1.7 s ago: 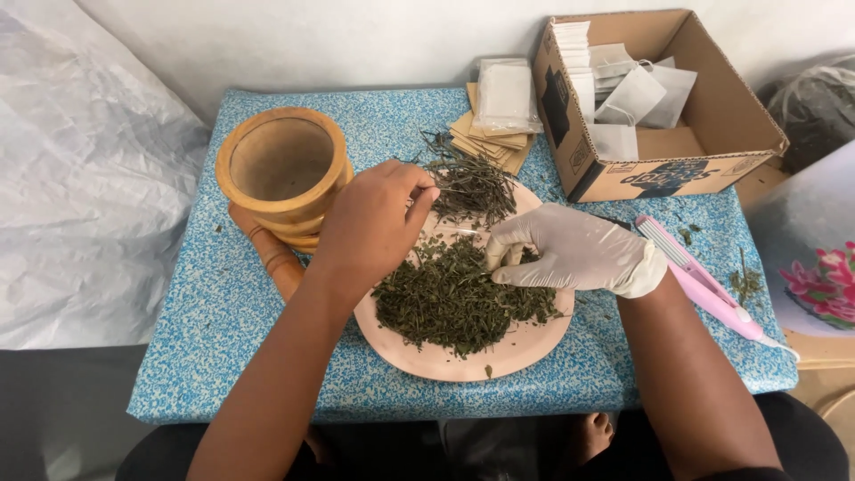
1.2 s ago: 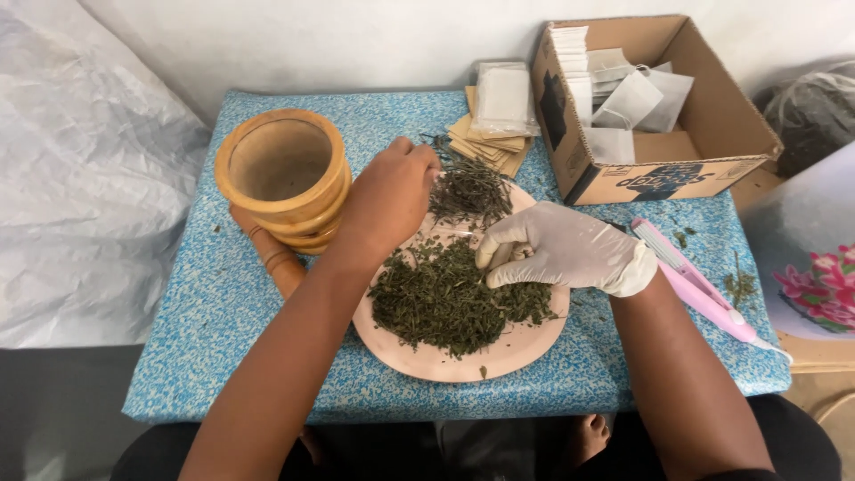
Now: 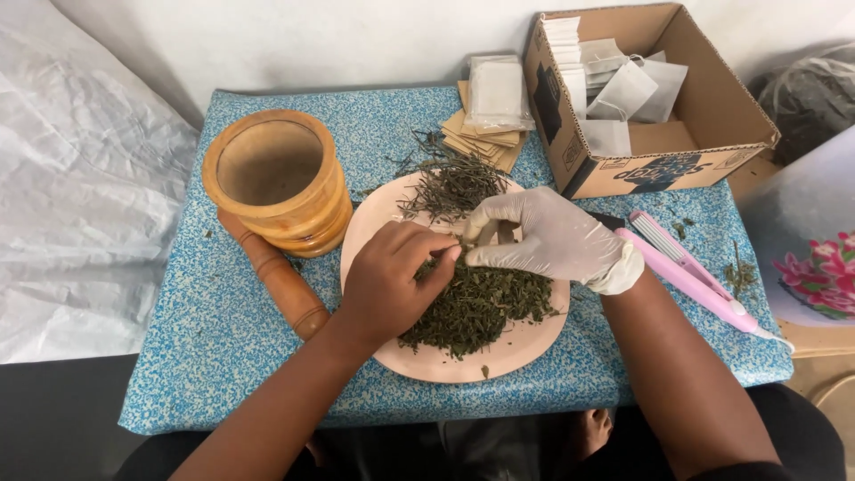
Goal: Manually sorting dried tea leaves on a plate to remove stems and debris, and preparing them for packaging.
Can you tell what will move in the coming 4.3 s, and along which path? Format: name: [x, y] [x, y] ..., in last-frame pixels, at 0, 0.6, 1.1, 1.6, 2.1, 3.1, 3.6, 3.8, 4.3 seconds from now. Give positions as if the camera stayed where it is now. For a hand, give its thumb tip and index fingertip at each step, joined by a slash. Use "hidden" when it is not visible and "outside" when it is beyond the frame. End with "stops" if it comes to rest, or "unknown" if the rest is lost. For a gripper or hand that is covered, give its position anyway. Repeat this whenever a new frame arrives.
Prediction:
short thin tea stem: [464, 244] [459, 238] [452, 197] hidden hidden hidden hidden hidden hidden
left hand: [455, 252]/[454, 245] [446, 245]/[445, 237] [422, 233]/[418, 208] [420, 296]/[426, 258] [422, 280]/[427, 269] [420, 255]/[427, 256] [415, 268]/[424, 267] [415, 274]/[424, 273] [402, 273]/[403, 278]
right hand: [466, 259]/[464, 246] [472, 248]/[468, 235] [464, 199]/[466, 192] [456, 201]/[462, 195] [454, 204]/[461, 199] [441, 257]/[433, 257] [460, 240]/[456, 240] [466, 269]/[463, 263] [440, 292]/[430, 279]

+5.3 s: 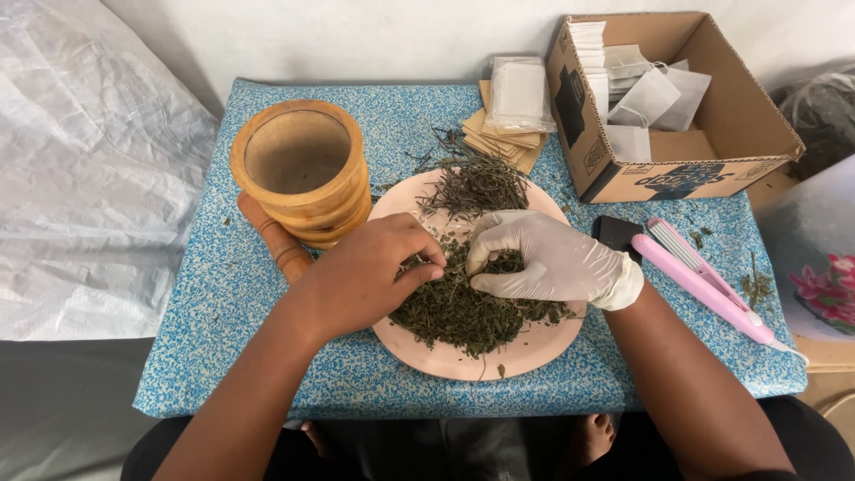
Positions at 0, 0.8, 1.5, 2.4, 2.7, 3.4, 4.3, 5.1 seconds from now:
left hand: [437, 264]/[437, 267] [453, 267]/[450, 262] [436, 270]/[432, 251] [435, 263]/[442, 252] [439, 262]/[441, 250] [440, 262]/[446, 235] [440, 250]/[437, 203] [456, 236]/[455, 235]
right hand: [470, 283]/[470, 280] [469, 259]/[479, 261] [479, 293]/[482, 287] [481, 254]/[482, 248] [486, 220]/[482, 217] [500, 171]/[506, 166] [463, 241]/[455, 237] [470, 219]/[468, 208]

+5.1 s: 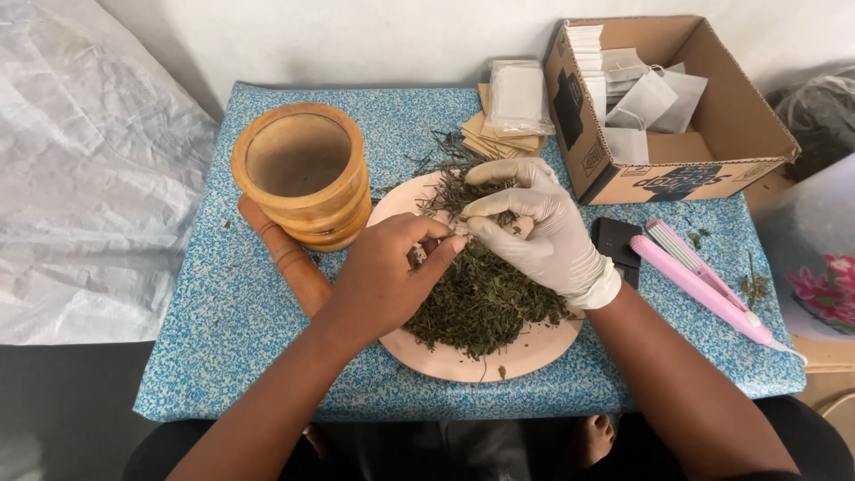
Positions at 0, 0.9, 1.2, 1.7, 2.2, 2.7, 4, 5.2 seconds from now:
left hand: [457, 238]/[455, 237] [446, 275]/[440, 275] [451, 293]/[441, 261] [425, 316]/[430, 268] [444, 283]/[431, 262] [434, 240]/[431, 254] [442, 288]/[443, 292] [443, 256]/[443, 260]
right hand: [470, 221]/[468, 210] [493, 175]/[496, 166] [486, 196]/[471, 186] [466, 257]/[448, 263] [474, 253]/[445, 247] [472, 258]/[438, 245] [499, 177]/[501, 174] [478, 182]/[478, 173]

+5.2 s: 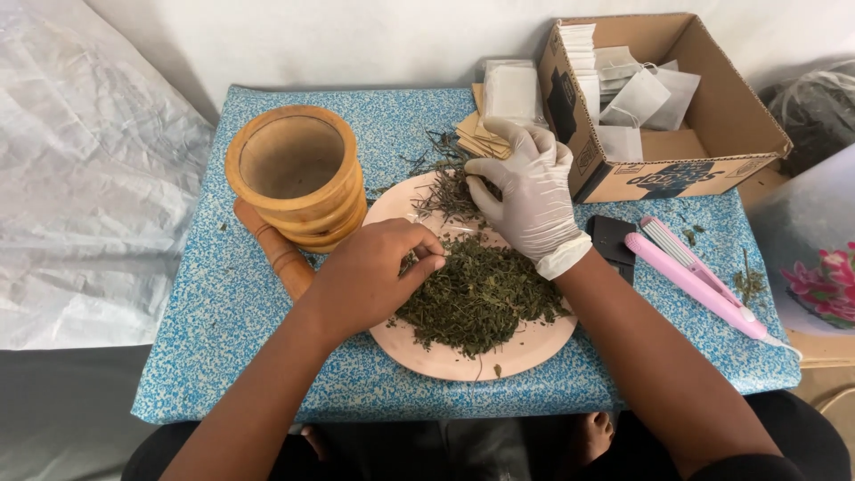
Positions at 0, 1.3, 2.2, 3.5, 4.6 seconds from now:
left hand: [437, 255]/[437, 259] [423, 230]/[423, 226] [426, 258]/[423, 246] [426, 275]/[430, 276] [433, 258]/[435, 259]
right hand: [472, 181]/[472, 172] [454, 221]/[452, 211] [464, 199]/[472, 196] [456, 259]/[450, 258] [489, 191]/[479, 187]

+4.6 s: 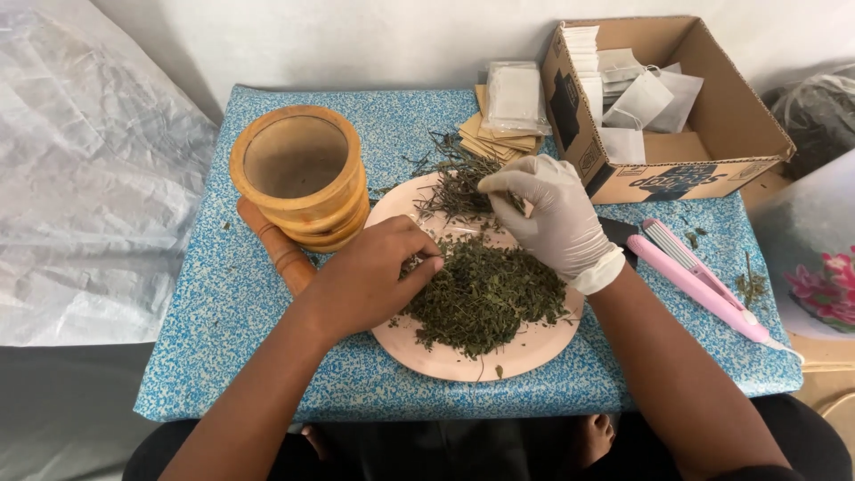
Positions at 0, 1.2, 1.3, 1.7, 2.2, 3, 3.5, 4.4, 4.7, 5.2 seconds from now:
small brown tea stem: hidden hidden hidden hidden hidden [451, 233] [451, 204] hidden hidden hidden
left hand: [436, 258]/[437, 260] [433, 252]/[430, 254] [433, 252]/[430, 255] [433, 251]/[431, 256] [432, 251]/[430, 255] [428, 235]/[440, 231] [424, 233]/[434, 209] [441, 277]/[430, 248] [424, 347]/[429, 260] [498, 370]/[450, 237]
right hand: [492, 192]/[482, 188] [484, 191]/[461, 165] [484, 191]/[462, 169] [484, 191]/[464, 166] [468, 194]/[461, 176] [459, 237]/[455, 228] [467, 207]/[465, 201] [469, 198]/[476, 190] [520, 289]/[487, 239] [547, 313]/[506, 231]

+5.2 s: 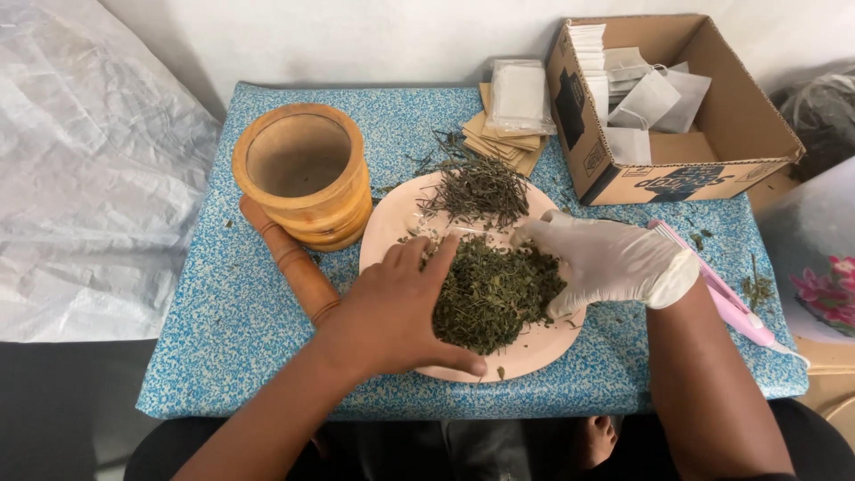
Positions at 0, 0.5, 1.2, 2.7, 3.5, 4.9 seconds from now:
left hand: [499, 373]/[453, 238] [479, 314]/[469, 248] [462, 300]/[450, 248] [447, 293]/[460, 225] [449, 263]/[447, 273] [443, 294]/[440, 264]
right hand: [550, 315]/[509, 232] [522, 290]/[484, 239] [499, 297]/[480, 240] [488, 271]/[475, 268] [481, 267]/[473, 261] [485, 236]/[478, 230]

